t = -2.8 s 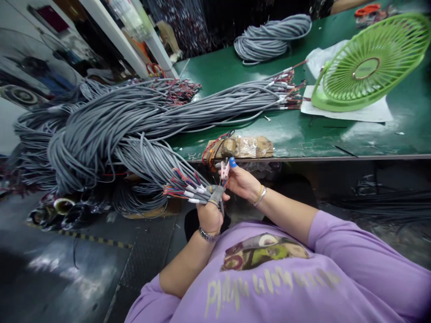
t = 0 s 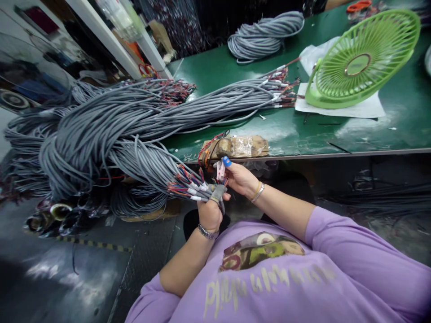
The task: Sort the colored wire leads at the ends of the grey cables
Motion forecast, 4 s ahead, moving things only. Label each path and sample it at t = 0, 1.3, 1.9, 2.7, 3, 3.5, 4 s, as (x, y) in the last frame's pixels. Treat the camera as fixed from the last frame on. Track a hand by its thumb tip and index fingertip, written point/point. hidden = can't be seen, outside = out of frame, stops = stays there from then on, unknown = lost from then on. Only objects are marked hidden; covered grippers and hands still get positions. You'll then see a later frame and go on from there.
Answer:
left hand: (221, 185)/(222, 194) (223, 195)/(223, 200) (218, 192)/(220, 198) (218, 191)/(218, 198) (220, 188)/(219, 195) (225, 186)/(222, 195) (223, 191)/(222, 199)
right hand: (224, 155)/(219, 167) (223, 195)/(222, 191) (224, 196)/(229, 195) (223, 185)/(227, 187) (228, 158)/(223, 172) (223, 156)/(217, 169) (226, 156)/(217, 171)

